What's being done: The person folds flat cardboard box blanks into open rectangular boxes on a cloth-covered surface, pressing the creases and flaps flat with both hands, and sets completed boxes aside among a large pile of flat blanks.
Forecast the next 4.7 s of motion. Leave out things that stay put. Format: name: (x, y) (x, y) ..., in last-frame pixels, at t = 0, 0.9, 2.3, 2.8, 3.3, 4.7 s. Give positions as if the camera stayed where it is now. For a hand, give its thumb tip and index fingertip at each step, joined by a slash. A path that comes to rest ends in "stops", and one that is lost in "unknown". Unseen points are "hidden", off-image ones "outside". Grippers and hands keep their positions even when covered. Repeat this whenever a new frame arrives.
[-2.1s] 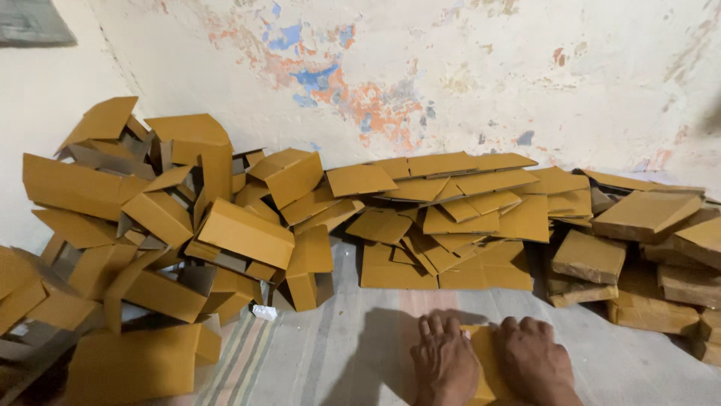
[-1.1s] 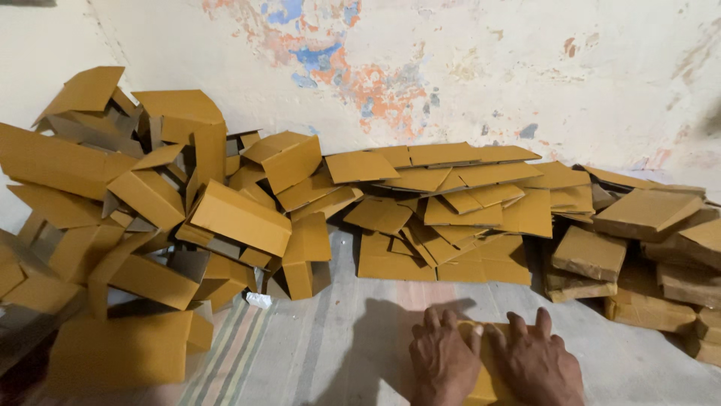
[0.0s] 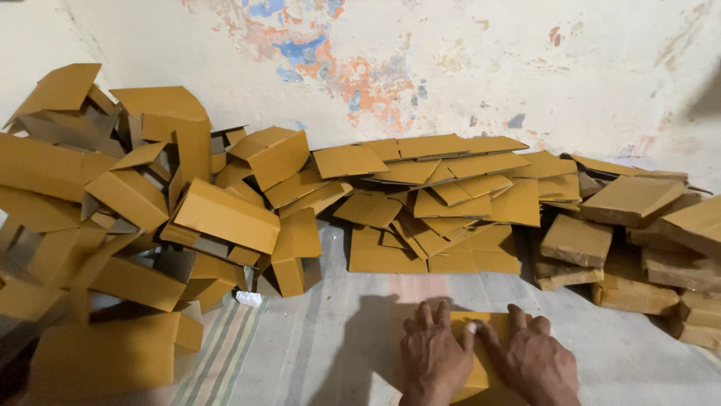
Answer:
left hand: (465, 327)/(439, 305) (452, 328)/(437, 313) (455, 322)/(435, 315) (449, 323)/(435, 314) (461, 327)/(434, 312) (451, 325)/(434, 309)
right hand: (490, 328)/(523, 311) (505, 317)/(521, 313) (496, 326)/(527, 314) (509, 333)/(519, 313) (489, 326)/(522, 307) (501, 322)/(523, 302)

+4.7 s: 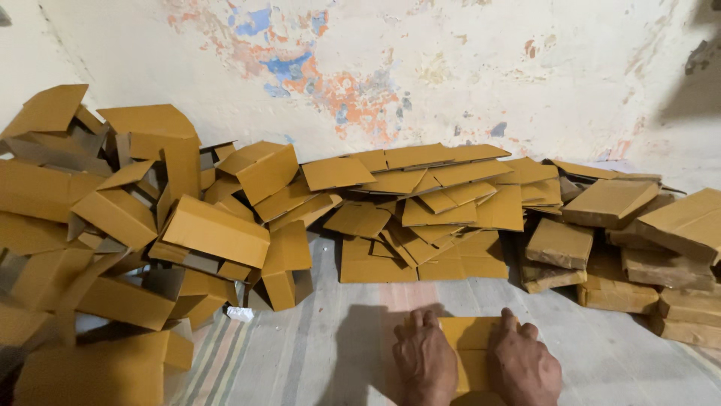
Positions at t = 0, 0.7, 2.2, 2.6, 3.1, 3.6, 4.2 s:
small brown cardboard box: (473, 359) (475, 359) (473, 359) (469, 352) (454, 357) (469, 363) (459, 373)
left hand: (443, 332)/(426, 316) (450, 336)/(426, 314) (453, 332)/(420, 309) (459, 324)/(396, 303) (374, 349)/(378, 327) (403, 378)/(395, 346) (390, 372)/(387, 339)
right hand: (492, 327)/(513, 305) (492, 335)/(511, 304) (491, 331)/(521, 301) (493, 320)/(527, 313) (518, 359)/(519, 349) (549, 349)/(533, 340) (544, 386)/(524, 355)

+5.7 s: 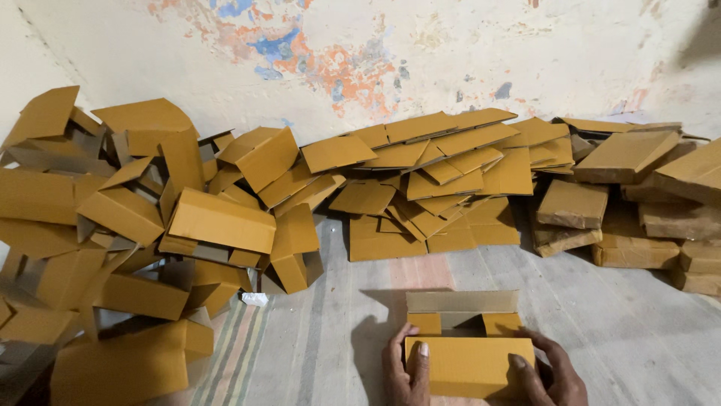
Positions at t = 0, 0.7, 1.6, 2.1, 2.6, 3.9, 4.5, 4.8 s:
small brown cardboard box: (469, 350) (471, 336) (481, 336) (482, 340) (467, 343) (476, 339) stops
left hand: (420, 347)/(410, 328) (437, 335)/(410, 294) (389, 326)/(399, 303) (471, 316)/(448, 297) (436, 303)/(425, 308) (454, 303)/(442, 305) (476, 377)/(467, 320) (472, 374)/(454, 313)
right hand: (520, 358)/(524, 338) (519, 331)/(526, 279) (397, 324)/(397, 292) (491, 311)/(506, 284) (489, 313)/(501, 298) (485, 318)/(483, 303) (472, 380)/(476, 304) (480, 368)/(494, 306)

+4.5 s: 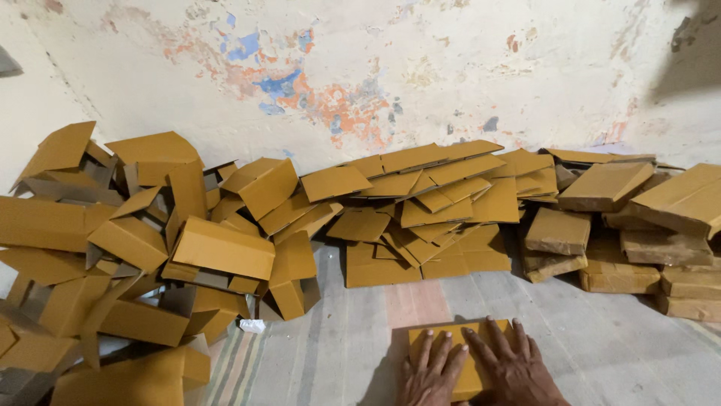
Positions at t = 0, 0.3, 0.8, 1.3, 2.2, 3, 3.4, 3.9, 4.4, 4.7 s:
left hand: (473, 405)/(462, 346) (468, 402)/(450, 339) (472, 359)/(464, 325) (470, 351)/(454, 316) (445, 336)/(425, 326) (460, 343)/(441, 320) (454, 347)/(431, 321) (457, 338)/(432, 333) (448, 331)/(434, 329) (448, 341)/(445, 321)
right hand: outside/(470, 329) (477, 395)/(488, 332) (468, 379)/(467, 337) (467, 371)/(462, 340) (457, 343)/(445, 318) (475, 348)/(494, 317) (472, 370)/(487, 326) (474, 337)/(501, 327) (485, 337)/(495, 326) (461, 337)/(460, 324)

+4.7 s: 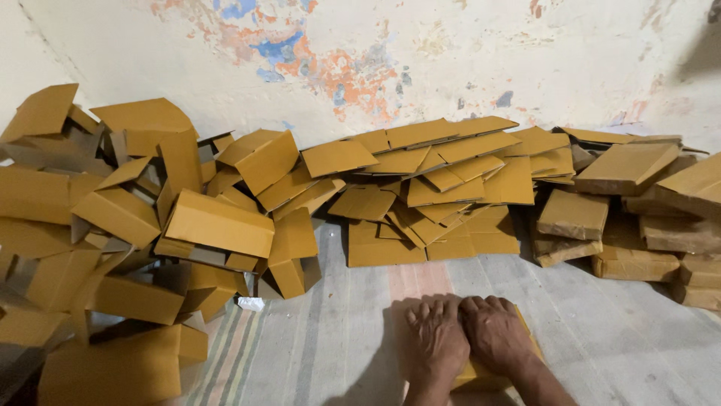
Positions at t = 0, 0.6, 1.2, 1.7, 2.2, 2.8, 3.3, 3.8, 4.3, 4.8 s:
left hand: (452, 325)/(449, 304) (448, 316)/(439, 304) (443, 315)/(430, 311) (467, 373)/(460, 327) (466, 369)/(448, 313) (469, 349)/(462, 313) (459, 330)/(440, 309) (445, 314)/(421, 305) (454, 340)/(421, 314) (441, 349)/(429, 324)
right hand: (465, 320)/(464, 308) (467, 321)/(475, 318) (490, 319)/(502, 309) (468, 384)/(475, 322) (487, 378)/(489, 323) (489, 354)/(481, 323) (472, 335)/(471, 304) (492, 305)/(497, 305) (482, 357)/(503, 317) (494, 352)/(512, 319)

